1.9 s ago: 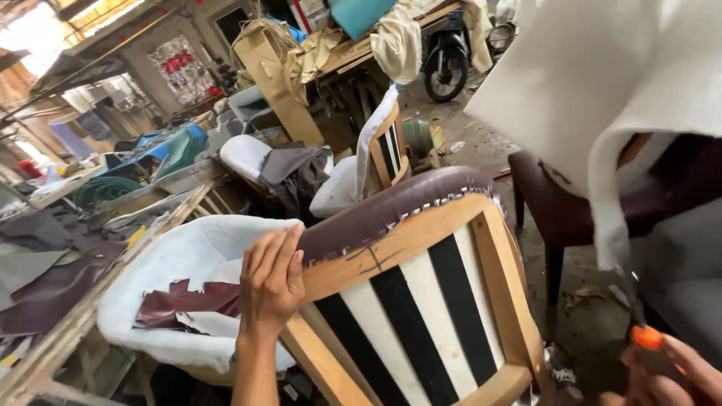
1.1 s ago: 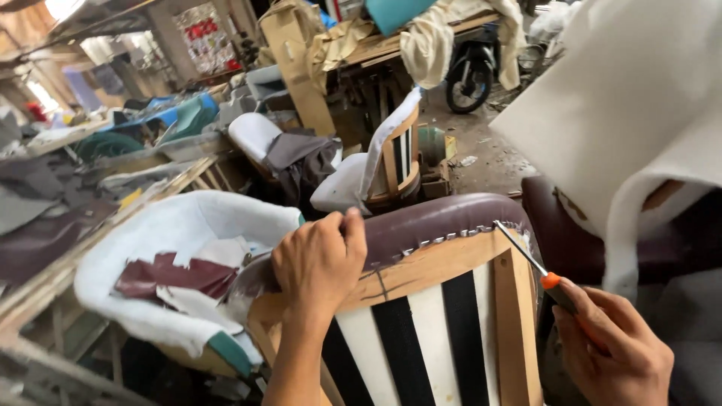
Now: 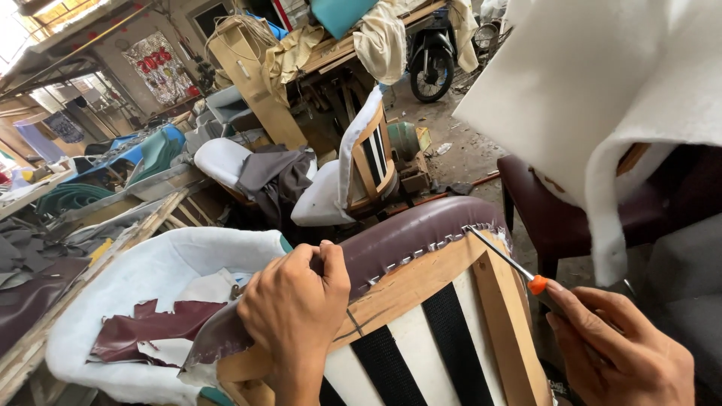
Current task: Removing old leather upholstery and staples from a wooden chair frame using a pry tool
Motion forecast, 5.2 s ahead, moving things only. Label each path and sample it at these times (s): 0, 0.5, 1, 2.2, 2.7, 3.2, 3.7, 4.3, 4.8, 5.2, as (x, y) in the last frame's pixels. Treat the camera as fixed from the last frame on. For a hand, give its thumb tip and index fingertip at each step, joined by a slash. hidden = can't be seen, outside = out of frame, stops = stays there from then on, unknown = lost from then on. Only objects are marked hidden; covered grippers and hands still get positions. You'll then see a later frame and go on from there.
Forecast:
orange and gray handled pry tool: (538, 285) (515, 291) (508, 295) (526, 302) (539, 302) (530, 312) (544, 314) (520, 322) (510, 324) (539, 327)
wooden chair with maroon leather and black webbing: (395, 316) (392, 307) (395, 315) (392, 326) (386, 322) (388, 336) (401, 335) (398, 325) (397, 333) (397, 334)
left hand: (321, 245)/(317, 283) (317, 252)/(327, 274) (318, 255)/(327, 278) (325, 258)/(327, 289) (323, 252)/(332, 281) (332, 268)/(336, 293) (326, 266)/(332, 297) (321, 267)/(337, 297) (318, 271)/(333, 306) (327, 271)/(333, 289)
right hand: (559, 308)/(553, 284) (521, 306)/(527, 286) (524, 313)/(510, 299) (535, 326)/(542, 297) (552, 317)/(553, 298) (530, 339)/(545, 305) (550, 337)/(556, 316) (525, 349)/(532, 312) (530, 336)/(507, 344) (546, 349)/(552, 317)

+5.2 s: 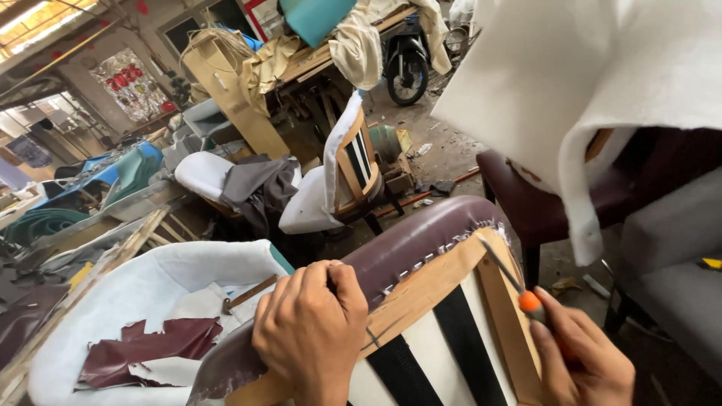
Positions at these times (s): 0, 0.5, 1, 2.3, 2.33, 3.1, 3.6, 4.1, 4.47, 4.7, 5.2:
orange and gray handled pry tool: (528, 301) (528, 291) (498, 301) (496, 301) (495, 302) (537, 323) (500, 319) (493, 311) (498, 306) (492, 299) (491, 305)
wooden chair with maroon leather and black webbing: (397, 318) (396, 320) (390, 316) (388, 315) (388, 316) (388, 327) (394, 327) (393, 327) (383, 344) stops
left hand: (326, 264)/(333, 282) (324, 264)/(333, 288) (322, 257)/(333, 283) (319, 261)/(332, 288) (319, 261)/(332, 288) (321, 268)/(331, 296) (324, 271)/(334, 291) (324, 269)/(332, 284) (364, 295)/(344, 245) (358, 290)/(337, 244) (359, 282)/(340, 240)
right hand: (536, 322)/(539, 291) (535, 311)/(543, 288) (514, 313)/(498, 342) (508, 313)/(492, 290) (507, 312)/(495, 290) (548, 330)/(530, 316) (519, 329)/(502, 313) (491, 327)/(504, 300) (518, 316)/(492, 334) (507, 307)/(498, 315) (489, 321)/(507, 326)

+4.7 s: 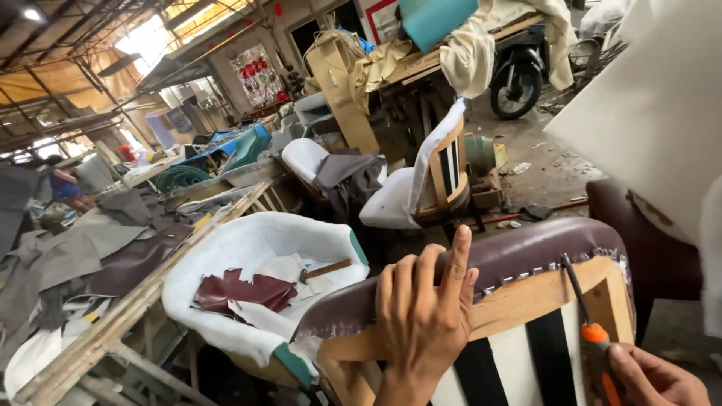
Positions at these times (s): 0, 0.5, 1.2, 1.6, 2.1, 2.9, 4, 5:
orange and gray handled pry tool: (593, 333) (597, 333) (649, 337) (656, 336) (646, 343) (622, 356) (673, 339) (599, 342)
wooden chair with maroon leather and black webbing: (485, 325) (490, 323) (492, 318) (494, 321) (501, 326) (501, 321) (488, 318) (502, 323)
left hand: (474, 273)/(465, 228) (481, 265)/(466, 226) (452, 239)/(445, 265) (446, 245)/(450, 266) (452, 247)/(454, 264) (456, 244)/(459, 263) (457, 242)/(459, 272) (463, 242)/(469, 271)
right hand: (611, 345)/(597, 352) (592, 348)/(613, 359) (677, 373)/(657, 340) (674, 356)/(677, 326) (657, 365)/(670, 345) (638, 371)/(600, 362) (675, 374)/(683, 326) (592, 355)/(610, 337)

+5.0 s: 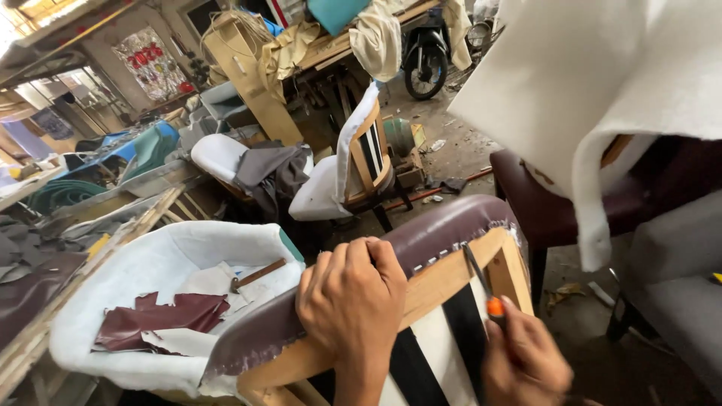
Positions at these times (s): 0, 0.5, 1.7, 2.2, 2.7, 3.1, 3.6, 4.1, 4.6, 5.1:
orange and gray handled pry tool: (494, 307) (480, 309) (493, 306) (483, 311) (603, 295) (527, 300) (508, 305) (494, 297) (481, 312) (524, 306)
wooden chair with maroon leather and black webbing: (404, 314) (399, 307) (397, 312) (392, 310) (384, 314) (389, 321) (389, 317) (380, 316) (373, 319) (372, 320)
right hand: (491, 320)/(502, 301) (476, 323)/(486, 300) (498, 313)/(491, 315) (493, 299)/(477, 344) (580, 326)/(582, 340) (542, 322)/(538, 287) (512, 324)/(522, 304) (492, 315)/(510, 292) (491, 331)/(495, 298) (547, 321)/(531, 295)

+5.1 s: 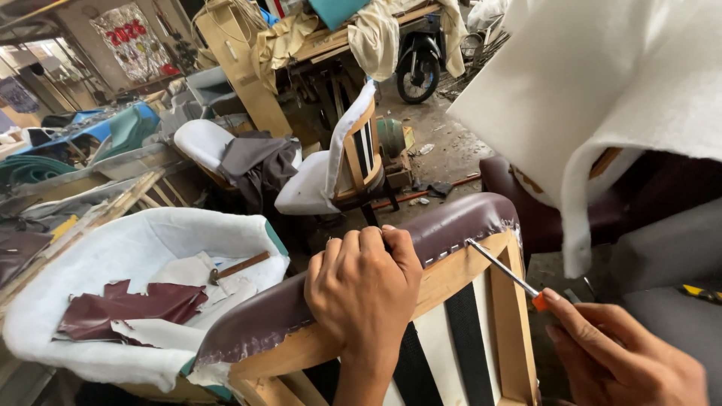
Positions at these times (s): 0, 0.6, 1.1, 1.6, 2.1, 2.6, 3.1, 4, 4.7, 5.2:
orange and gray handled pry tool: (541, 301) (491, 307) (485, 295) (509, 297) (480, 306) (481, 309) (475, 299) (538, 300) (504, 298) (471, 306)
wooden chair with maroon leather and black webbing: (393, 310) (400, 310) (396, 298) (382, 294) (397, 298) (404, 297) (408, 289) (406, 291) (389, 304) (385, 292)
left hand: (377, 228)/(379, 259) (386, 229)/(391, 259) (379, 222)/(384, 254) (370, 220)/(374, 253) (375, 225)/(381, 255) (375, 226)/(382, 256) (372, 219)/(379, 244) (371, 217)/(375, 241) (373, 220)/(375, 247) (374, 218)/(382, 246)
right hand: (563, 317)/(550, 290) (490, 320)/(501, 304) (478, 306)/(491, 291) (510, 312)/(511, 288) (495, 321)/(469, 301) (492, 309)/(469, 345) (483, 298)/(480, 338) (552, 311)/(529, 296) (522, 315)/(513, 287) (475, 318)/(472, 295)

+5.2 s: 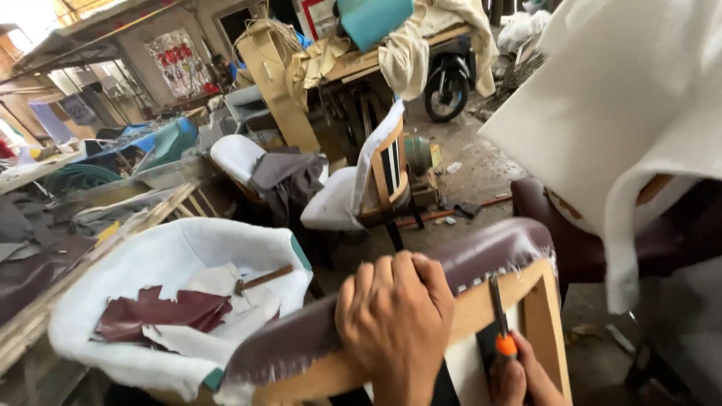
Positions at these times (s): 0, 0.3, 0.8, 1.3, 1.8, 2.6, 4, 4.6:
orange and gray handled pry tool: (505, 344) (521, 342) (515, 346) (534, 356) (513, 358) (664, 380) (483, 355) (493, 359)
wooden chair with maroon leather and black webbing: (417, 329) (417, 338) (420, 363) (434, 397) (417, 377) (397, 344) (410, 358) (411, 372)
left hand: (409, 247)/(415, 277) (407, 247)/(410, 280) (412, 254)/(411, 281) (426, 280)/(427, 308) (415, 278)/(417, 304) (399, 244)/(396, 268) (407, 261)/(401, 284) (412, 267)/(408, 287)
right hand: (510, 358)/(506, 331) (532, 354)/(518, 326) (516, 356)/(517, 327) (527, 366)/(536, 354) (521, 368)/(494, 379) (618, 361)/(575, 371) (506, 363)/(471, 382) (501, 357)/outside

